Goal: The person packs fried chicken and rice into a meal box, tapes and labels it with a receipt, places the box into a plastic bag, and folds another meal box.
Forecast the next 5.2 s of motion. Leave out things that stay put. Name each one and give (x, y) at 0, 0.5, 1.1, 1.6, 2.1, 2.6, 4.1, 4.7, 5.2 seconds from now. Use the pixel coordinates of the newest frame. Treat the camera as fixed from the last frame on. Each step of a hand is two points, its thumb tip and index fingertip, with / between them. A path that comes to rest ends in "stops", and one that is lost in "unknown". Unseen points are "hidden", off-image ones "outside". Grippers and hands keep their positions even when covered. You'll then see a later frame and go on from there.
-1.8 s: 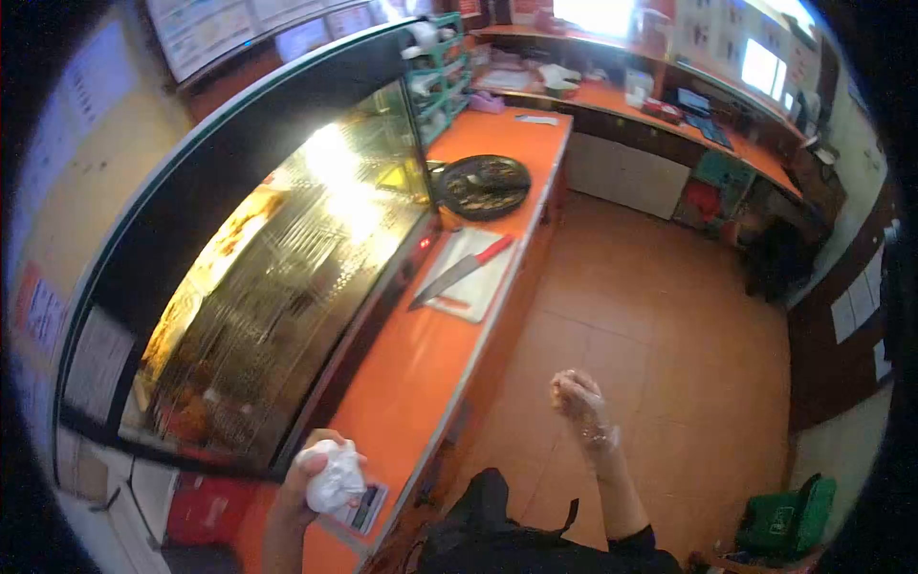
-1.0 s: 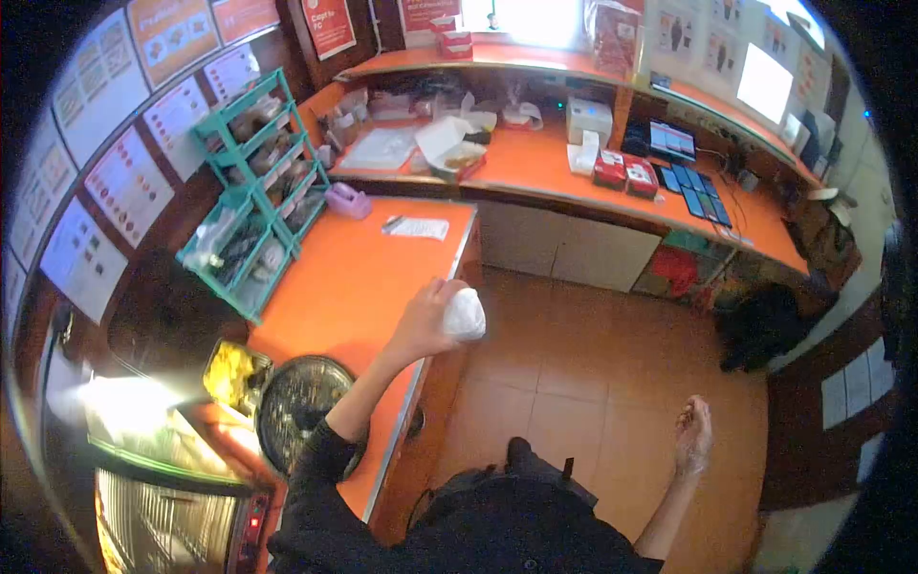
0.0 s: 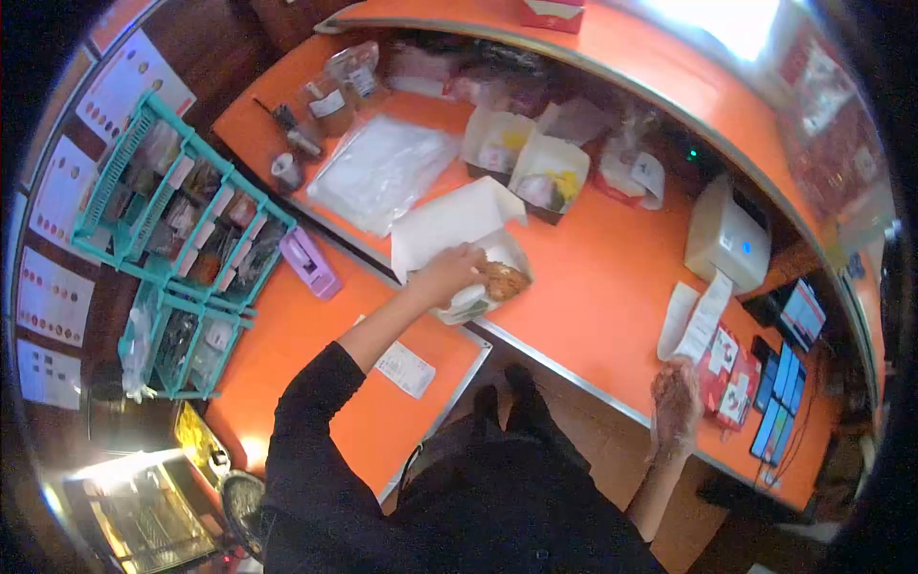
white wrapped rice ball: (465, 294) (465, 283) (461, 284) (461, 284) (461, 284) (461, 284) (314, 456) (300, 442) (300, 442)
red cardboard meal box: (470, 261) (470, 261) (470, 261) (470, 261) (470, 261) (468, 263) (311, 440) (317, 444) (323, 429)
fried chicken piece: (502, 280) (502, 280) (502, 280) (502, 280) (502, 280) (502, 280) (324, 427) (318, 417) (318, 417)
green sauce packet: hidden hidden hidden hidden hidden hidden (410, 333) (360, 309) (360, 309)
left hand: (441, 299)/(486, 283) (449, 308)/(460, 279) (446, 417)/(399, 379) (322, 529)/(302, 502) (228, 531)/(226, 531) (325, 421)/(315, 412) (321, 460)/(303, 464) (335, 481)/(333, 480) (330, 470)/(331, 472)
right hand: (686, 368)/(676, 364) (596, 268)/(589, 269) (297, 326)/(288, 283) (285, 504)/(254, 475) (354, 449)/(351, 445) (483, 314)/(486, 309) (400, 329)/(403, 326) (371, 331)/(368, 314) (483, 404)/(477, 399)

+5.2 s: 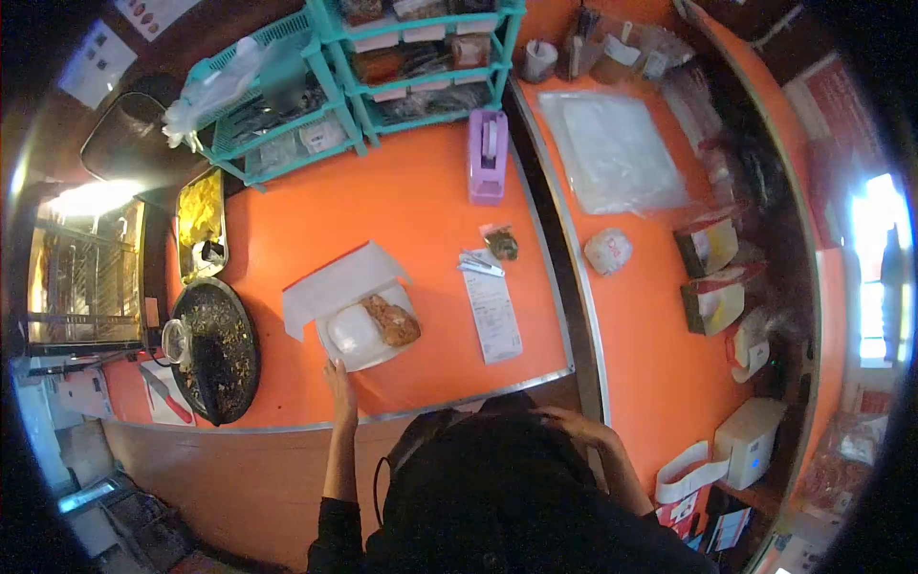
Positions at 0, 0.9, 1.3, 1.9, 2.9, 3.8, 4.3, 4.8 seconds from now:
red cardboard meal box: (361, 316) (373, 311) (373, 311) (371, 317) (386, 344) stops
red sauce packet: hidden (458, 51) (452, 181) (390, 316) hidden hidden hidden hidden
left hand: (337, 361)/(328, 356) (346, 360)/(345, 348) (347, 361)/(347, 349) (396, 368)/(382, 369) (356, 375)/(347, 362) (351, 368)/(349, 356) (342, 353)/(341, 341) (337, 322)/(343, 312)
right hand: (541, 419)/(532, 406) (470, 62)/(460, 40) (455, 180)/(451, 165) (376, 255)/(351, 227) (431, 341)/(436, 329) (424, 341)/(435, 306) (421, 318)/(427, 305) (404, 301)/(406, 296)

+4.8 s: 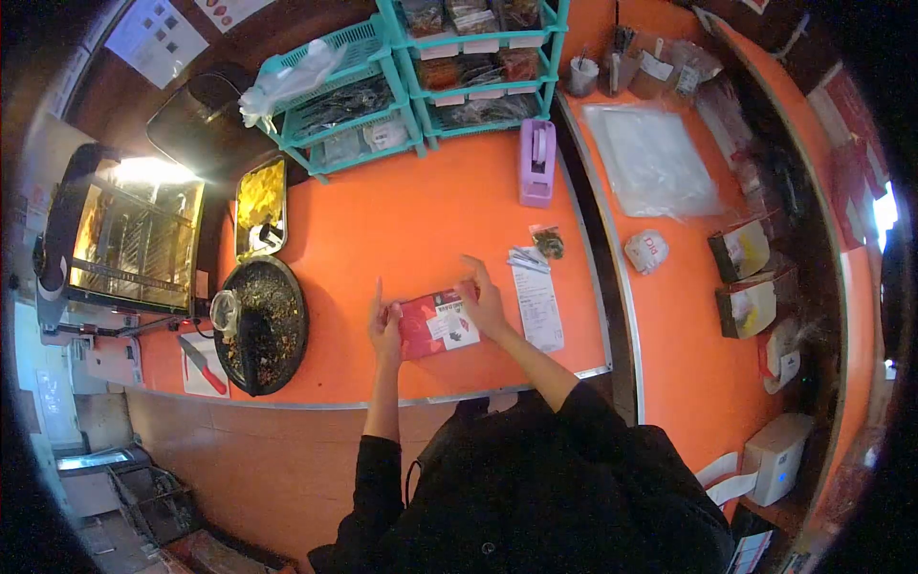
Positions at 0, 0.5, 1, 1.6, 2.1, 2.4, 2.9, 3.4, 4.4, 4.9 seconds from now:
red cardboard meal box: (435, 323) (449, 342) (445, 339) (467, 313) (539, 383) (471, 355) (525, 398) (525, 398) (525, 398) (455, 358)
strip of printed labels: (726, 481) (726, 481) (726, 481) (726, 481) (726, 481) (726, 481) (717, 490) (711, 516) (734, 522) (700, 506)
small white printed label: hidden hidden hidden hidden hidden hidden hidden (681, 526) (710, 538) (555, 415)
left hand: (391, 301)/(397, 293) (483, 338)/(474, 314) (478, 345)/(440, 305) (489, 327)/(467, 274) (519, 384)/(536, 320) (462, 355)/(470, 307) (691, 442)/(703, 428) (697, 524)/(704, 514) (681, 531)/(693, 519) (476, 374)/(444, 342)
right hand: (457, 284)/(458, 281) (547, 179)/(557, 183) (538, 200)/(535, 205) (497, 289)/(511, 288) (535, 383)/(565, 357) (726, 464)/(734, 466) (718, 504)/(728, 509) (662, 536)/(674, 537) (704, 536)/(708, 538) (558, 413)/(566, 400)

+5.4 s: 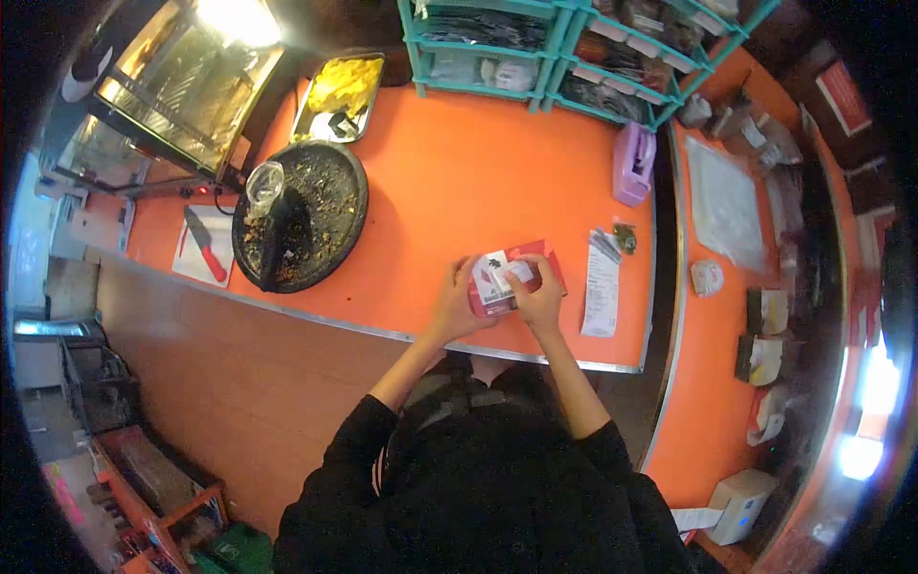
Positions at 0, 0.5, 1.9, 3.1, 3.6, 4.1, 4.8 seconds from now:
red cardboard meal box: (514, 278) (512, 274) (514, 275) (518, 277) (523, 260) (532, 223) (532, 223)
small white printed label: (519, 271) (514, 272) (514, 275) (512, 274) (517, 257) (525, 218) (525, 218)
left hand: (499, 316)/(475, 255) (500, 313)/(477, 253) (494, 319)/(499, 287) (529, 343)/(556, 309) (528, 288)/(546, 251) (541, 290)/(553, 270) (520, 303)/(529, 291)
right hand: (507, 276)/(518, 261) (503, 274)/(515, 261) (516, 272)/(518, 260) (579, 330)/(592, 318) (612, 332)/(626, 322) (757, 232)/(755, 228) (738, 217)/(741, 218)

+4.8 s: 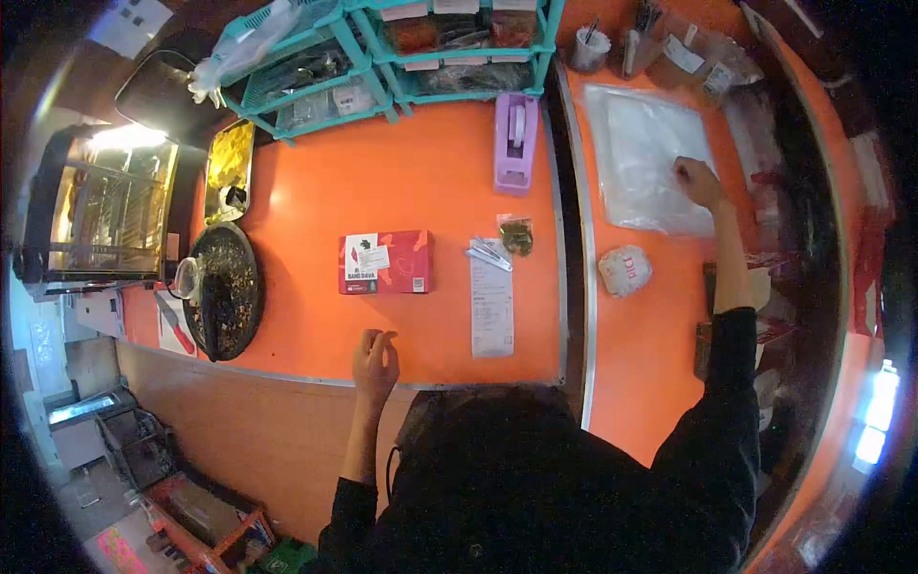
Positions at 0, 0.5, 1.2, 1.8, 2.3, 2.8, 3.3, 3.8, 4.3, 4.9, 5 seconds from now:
clear plastic bag: (653, 158) (741, 124) (376, 381) (337, 357) (348, 349) (353, 342) (348, 313) (381, 307) (353, 326) (352, 275) (345, 275)
left hand: (385, 346)/(390, 334) (417, 339)/(420, 324) (316, 373)/(325, 339) (262, 353)/(265, 347) (289, 372)/(285, 367) (297, 360)/(285, 326) (271, 369)/(269, 365) (274, 364)/(247, 349) (287, 357)/(285, 340) (291, 332)/(281, 290) (295, 317)/(286, 274)
right hand: (679, 171)/(684, 172) (785, 78)/(769, 85) (407, 322)/(397, 310) (330, 390)/(339, 382) (393, 354)/(413, 348) (383, 335)/(387, 322) (420, 318)/(434, 316) (481, 266)/(501, 262) (414, 269)/(394, 239) (419, 254)/(406, 229) (396, 263)/(385, 230)

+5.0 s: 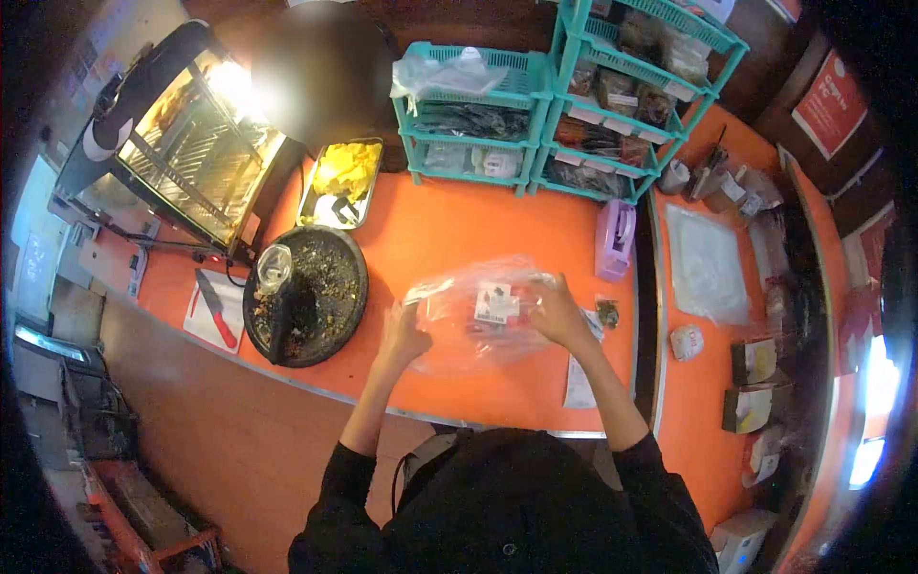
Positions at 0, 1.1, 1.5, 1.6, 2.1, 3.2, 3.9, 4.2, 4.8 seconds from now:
red cardboard meal box: (512, 304) (512, 304) (512, 304) (512, 304) (505, 309) (511, 361) stops
small white printed label: (507, 305) (507, 305) (507, 305) (507, 305) hidden (506, 356) stops
clear plastic bag: (478, 313) (508, 351) (503, 373) (499, 380) (474, 408) (512, 367) (525, 364) (520, 368) (520, 369)
clear disposable plastic glove: (456, 72) (453, 37) (498, 310) (485, 377) hidden hidden hidden hidden hidden
left hand: (417, 340)/(421, 296) (441, 370)/(458, 328) (443, 391)/(453, 350) (448, 395)/(453, 351) (417, 425)/(427, 382) (435, 399)/(442, 343) (448, 393)/(461, 336) (443, 396)/(455, 341) (441, 394)/(455, 344)
right hand: (536, 311)/(533, 282) (469, 23)/(470, 17) (479, 386)/(474, 373) (476, 407)/(468, 395) (507, 333)/(475, 291) (565, 387)/(547, 353) (717, 144)/(730, 141) (720, 130)/(726, 130) (722, 154)/(724, 148)

